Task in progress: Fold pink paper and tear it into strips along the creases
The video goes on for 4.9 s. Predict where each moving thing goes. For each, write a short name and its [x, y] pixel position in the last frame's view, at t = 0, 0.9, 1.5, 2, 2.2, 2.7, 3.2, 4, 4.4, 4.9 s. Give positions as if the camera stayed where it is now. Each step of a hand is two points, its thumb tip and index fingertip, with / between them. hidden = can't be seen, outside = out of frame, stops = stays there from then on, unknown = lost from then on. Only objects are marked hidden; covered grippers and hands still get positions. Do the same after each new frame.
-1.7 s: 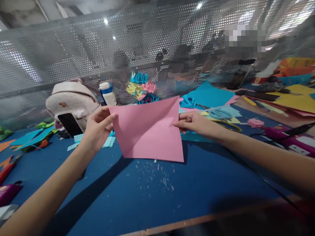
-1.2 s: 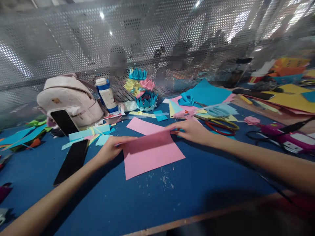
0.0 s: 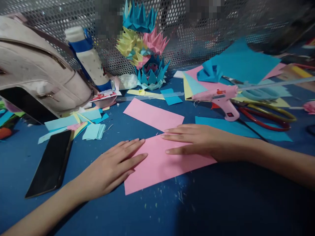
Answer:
pink square paper sheet: [160, 162] [161, 161] [165, 162] [163, 163] [164, 161] [166, 162] [169, 160] [161, 135] [148, 129] [149, 129]
left hand: [130, 168]/[148, 154] [127, 168]/[153, 165] [151, 175]/[171, 161] [152, 177]/[173, 165] [152, 177]/[170, 160] [154, 182]/[167, 153] [156, 199]/[168, 152] [144, 149]/[151, 146] [136, 142]/[141, 136] [137, 143]/[142, 140]
right hand: [194, 145]/[166, 153] [195, 180]/[166, 160] [187, 165]/[164, 146] [186, 165]/[164, 144] [202, 194]/[175, 170] [206, 202]/[184, 179] [202, 186]/[184, 180] [193, 185]/[178, 177] [182, 173]/[163, 165] [196, 200]/[178, 191]

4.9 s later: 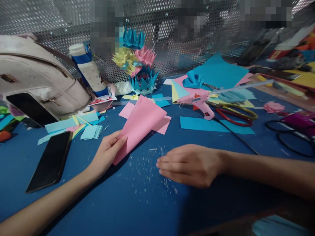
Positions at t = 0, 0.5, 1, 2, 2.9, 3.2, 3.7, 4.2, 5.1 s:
pink square paper sheet: [139, 127] [138, 127] [139, 127] [152, 154] stops
left hand: [129, 137]/[134, 136] [129, 138]/[134, 137] [129, 138]/[133, 140] [134, 153]/[149, 148] [134, 154]/[149, 147] stops
right hand: [174, 179]/[162, 175] [154, 151]/[153, 153] [248, 235]/[216, 215] [161, 150]/[147, 136] stops

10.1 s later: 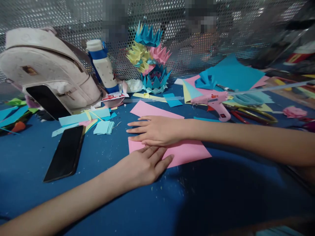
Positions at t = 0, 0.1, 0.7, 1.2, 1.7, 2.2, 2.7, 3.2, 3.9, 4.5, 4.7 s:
pink square paper sheet: [168, 149] [168, 150] [167, 150] [166, 152] [175, 154] [179, 155] [174, 149] [174, 147] [159, 154] [177, 177] [210, 199]
left hand: [160, 162]/[172, 155] [161, 164]/[171, 155] [162, 166]/[172, 157] [156, 146]/[167, 133] [168, 131]/[164, 136] [137, 136]/[133, 142] [160, 132]/[158, 136] [164, 133]/[157, 142] [146, 147]/[134, 161] [169, 157]/[157, 182] [187, 151]/[174, 126]
right hand: [144, 144]/[133, 141] [151, 142]/[139, 139] [200, 136]/[184, 129] [178, 138]/[178, 133] [186, 131]/[189, 135] [197, 132]/[199, 135] [194, 127]/[193, 131] [175, 125]/[174, 127] [201, 111]/[199, 114] [203, 123]/[211, 128] [215, 132]/[204, 136]

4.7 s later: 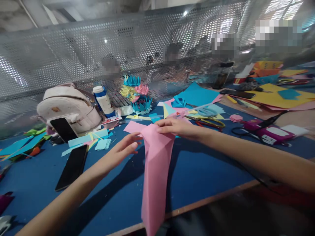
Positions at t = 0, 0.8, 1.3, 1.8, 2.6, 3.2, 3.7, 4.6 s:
pink square paper sheet: [157, 167] [151, 166] [148, 154] [147, 146] [149, 156] [146, 156] stops
left hand: [141, 141]/[144, 133] [140, 155]/[140, 149] [132, 137]/[134, 130] [133, 148]/[130, 146] [122, 154]/[139, 154] [135, 154]/[145, 148] [134, 155]/[145, 148] [132, 157]/[148, 153]
right hand: [154, 132]/[156, 136] [161, 136]/[169, 137] [158, 138]/[168, 134] [159, 139]/[160, 138] [165, 139]/[154, 143] [155, 153]/[145, 144] stops

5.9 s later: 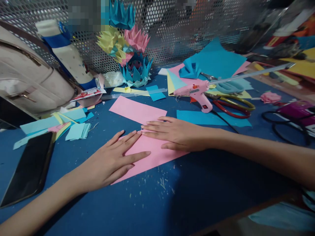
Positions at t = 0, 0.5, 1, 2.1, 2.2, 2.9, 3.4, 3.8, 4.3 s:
left hand: [130, 164]/[149, 154] [135, 168]/[151, 158] [141, 175]/[149, 164] [141, 173]/[151, 163] [141, 173]/[151, 163] [142, 173]/[154, 164] [138, 172]/[155, 161] [137, 170]/[153, 157] [136, 171]/[154, 158]
right hand: [161, 149]/[143, 134] [161, 148]/[143, 134] [161, 150]/[143, 133] [190, 144]/[199, 149] [189, 140]/[196, 146] [186, 154]/[185, 158] [187, 150]/[184, 151] [184, 154]/[185, 156] [181, 152]/[183, 155]

